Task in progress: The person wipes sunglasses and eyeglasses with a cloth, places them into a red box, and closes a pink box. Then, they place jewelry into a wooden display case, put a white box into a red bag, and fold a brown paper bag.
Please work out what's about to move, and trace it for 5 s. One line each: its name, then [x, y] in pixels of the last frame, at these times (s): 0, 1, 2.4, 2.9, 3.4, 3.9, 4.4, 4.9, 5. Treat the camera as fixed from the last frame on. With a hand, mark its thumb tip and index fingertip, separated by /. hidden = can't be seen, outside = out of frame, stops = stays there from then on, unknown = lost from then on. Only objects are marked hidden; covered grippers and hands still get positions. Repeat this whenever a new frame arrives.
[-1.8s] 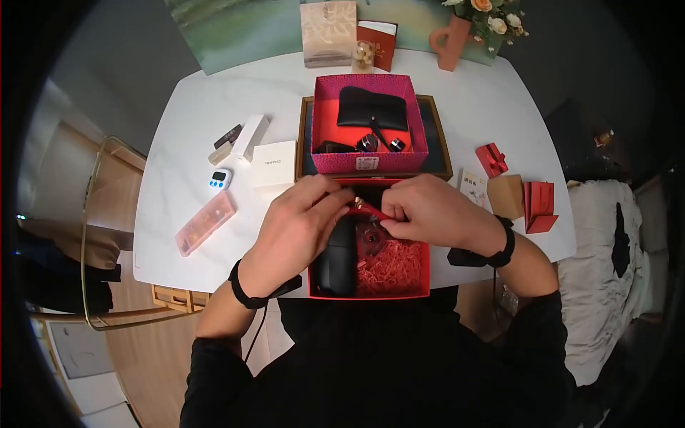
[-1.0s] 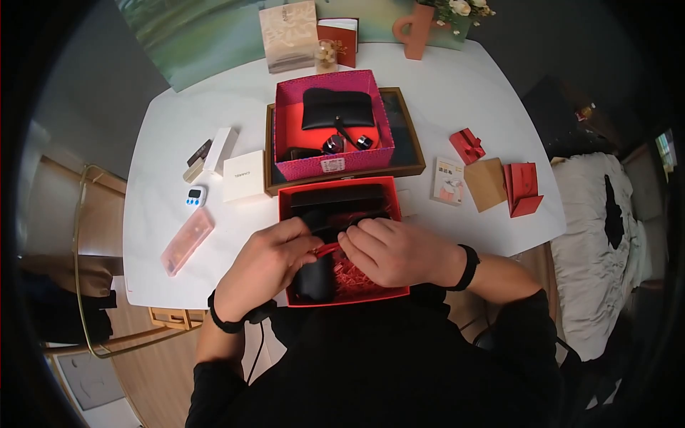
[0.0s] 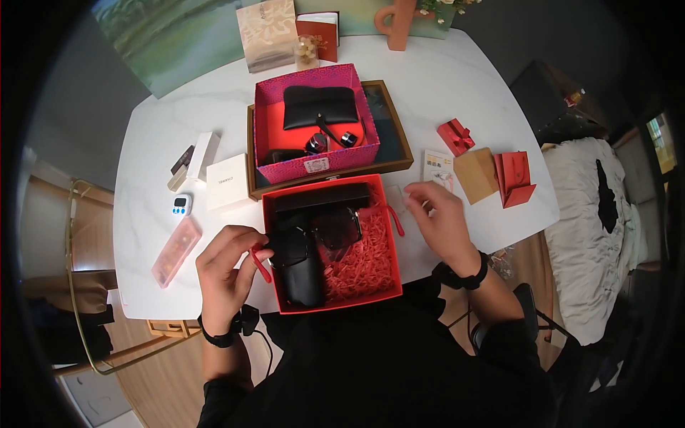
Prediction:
sunglasses with red arms: [312, 232] [293, 215] [331, 229] [334, 225] [336, 227] [329, 229] [327, 223] [332, 232] [330, 232]
white cleaning cloth: [395, 199] [397, 201] [360, 202] [372, 196] [374, 199] [372, 219] [383, 209] [377, 213] [375, 214]
left hand: [269, 251]/[260, 241] [255, 252]/[241, 243] [316, 293]/[312, 282] [313, 288]/[314, 277] [315, 291]/[315, 282] [301, 278]/[298, 272] [300, 275]/[295, 269] [302, 285]/[304, 275] [302, 287]/[301, 274]
right hand: [408, 203]/[409, 193] [410, 203]/[410, 202] [374, 207]/[365, 199] [369, 203]/[357, 193] [370, 194]/[361, 194] [366, 211]/[354, 203] [380, 203]/[372, 194] [369, 211]/[364, 212] [366, 213]/[362, 208]

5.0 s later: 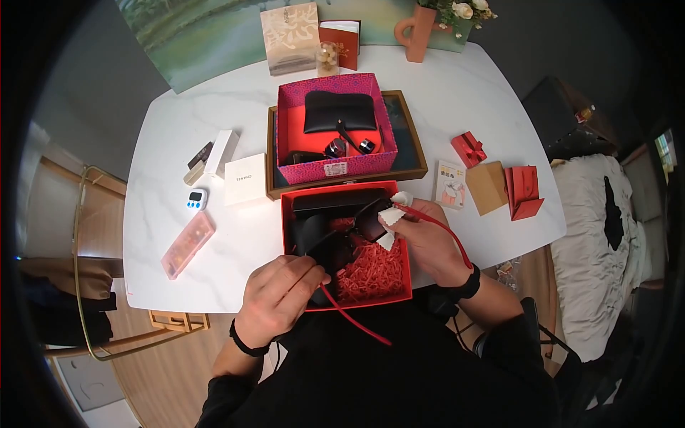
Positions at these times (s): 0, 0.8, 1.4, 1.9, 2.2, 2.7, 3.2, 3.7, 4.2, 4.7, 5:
sunglasses with red arms: [349, 232] [355, 230] [352, 229] [338, 245] [346, 258] [349, 264] [351, 267] [350, 263] [352, 275] stops
white cleaning cloth: [392, 217] [388, 203] [398, 206] [391, 203] [380, 213] [378, 269] [380, 271] [380, 263] [378, 275] stops
left hand: [318, 284]/[319, 270] [335, 293]/[343, 286] [320, 288]/[326, 279] [290, 263]/[283, 253] [301, 272]/[296, 261] [305, 280]/[301, 266] [310, 284]/[304, 270] [309, 288]/[306, 273] [311, 299]/[311, 282] stops
right hand: [383, 217]/[378, 213] [380, 206]/[373, 195] [388, 204]/[371, 206] [386, 219]/[374, 218] [380, 221]/[378, 228] [393, 280]/[371, 249] [378, 269]/[388, 248] [373, 258]/[371, 246] [371, 282]/[383, 272] [371, 280]/[370, 271] [373, 280]/[378, 274]

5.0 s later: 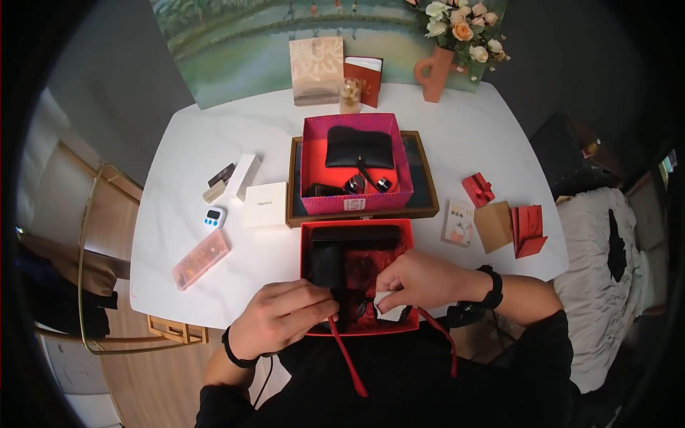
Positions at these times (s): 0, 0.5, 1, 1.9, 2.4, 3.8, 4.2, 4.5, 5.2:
sunglasses with red arms: [367, 301] [369, 300] [365, 298] [362, 296] [361, 301] [366, 315] [363, 308] [368, 307] [369, 312]
white cleaning cloth: [389, 305] [389, 306] [386, 298] [383, 291] [380, 300] [383, 318] [388, 306] [386, 307] [390, 312]
right hand: [385, 310]/[389, 304] [384, 308]/[398, 304] [379, 301]/[380, 295] [385, 295]/[395, 287] [380, 300]/[390, 295] [384, 319]/[381, 313] [388, 307]/[389, 303] [384, 309]/[385, 303] [387, 312]/[391, 308]

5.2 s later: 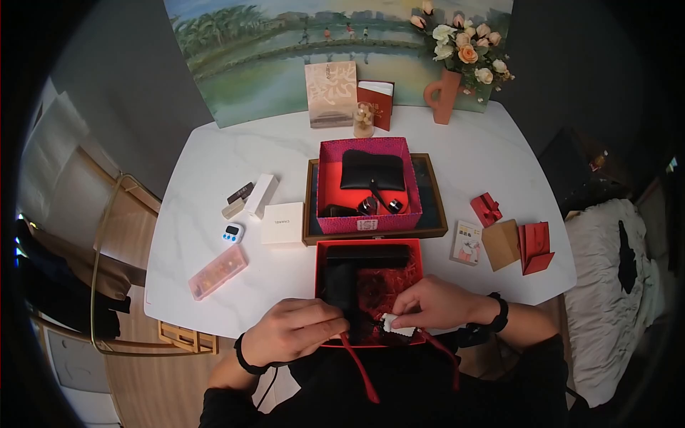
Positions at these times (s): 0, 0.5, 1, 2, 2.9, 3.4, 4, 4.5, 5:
right hand: [395, 325]/[398, 321] [396, 336]/[399, 332] [394, 338]/[400, 332] [385, 343]/[384, 337] [383, 348]/[389, 338] [385, 347]/[391, 332] [385, 322]/[395, 322] [384, 331]/[397, 324] [388, 337]/[391, 328]

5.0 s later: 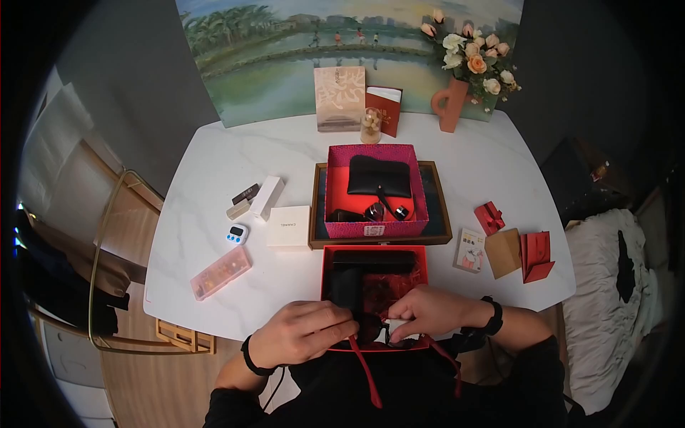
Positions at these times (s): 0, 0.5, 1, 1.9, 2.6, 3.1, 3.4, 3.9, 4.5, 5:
sunglasses with red arms: [383, 325] [381, 326] [384, 330] [386, 332] [384, 325] [378, 313] [366, 293] [328, 245] [346, 248] [343, 252]
white cleaning cloth: [397, 330] [395, 331] [397, 333] [401, 336] [403, 327] [400, 312] [410, 284] [426, 251] [417, 249] [399, 263]
left hand: [339, 336]/[354, 324] [339, 338]/[352, 325] [342, 341]/[354, 329] [344, 342]/[355, 329] [342, 340]/[352, 328] [339, 322]/[348, 307] [328, 312]/[337, 299] [287, 270]/[278, 264] [315, 283]/[309, 278] [344, 300]/[327, 293]
right hand: [394, 341]/[397, 333] [392, 340]/[398, 334] [392, 347]/[399, 335] [396, 343]/[402, 338] [395, 334]/[408, 333] [394, 312]/[405, 310] [410, 286]/[403, 285] [414, 250]/[409, 247] [407, 248]/[404, 242] [391, 264]/[398, 261]

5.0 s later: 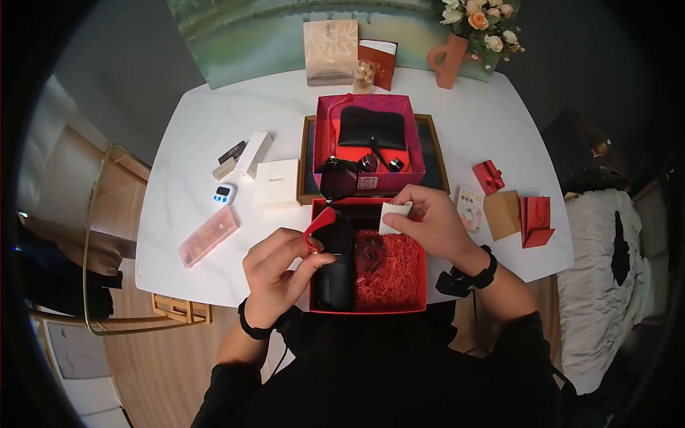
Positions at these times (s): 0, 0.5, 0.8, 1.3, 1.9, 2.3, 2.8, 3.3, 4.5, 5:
sunglasses with red arms: [332, 203] [341, 208] [337, 208] [349, 214] [366, 220] [367, 223] [363, 221] [365, 217] [356, 210] [363, 211]
white cleaning cloth: [394, 217] [378, 229] [371, 225] [351, 235] [356, 246] [361, 251] [356, 246] [364, 237] [360, 245] [366, 241]
left hand: [333, 257]/[315, 249] [342, 264]/[328, 253] [342, 265]/[330, 250] [355, 270]/[346, 257] [352, 273]/[349, 261] [353, 274]/[351, 263] [353, 273]/[349, 260] [358, 272]/[350, 260] [348, 263]/[335, 250] [361, 278]/[362, 262]
right hand: [385, 217]/[392, 214] [375, 218]/[373, 224] [376, 220]/[370, 220] [359, 251]/[353, 239] [367, 256]/[363, 241] [369, 253]/[371, 242] [369, 250]/[373, 246] [378, 224]/[375, 218] [392, 265]/[384, 254] [368, 245]/[361, 248]

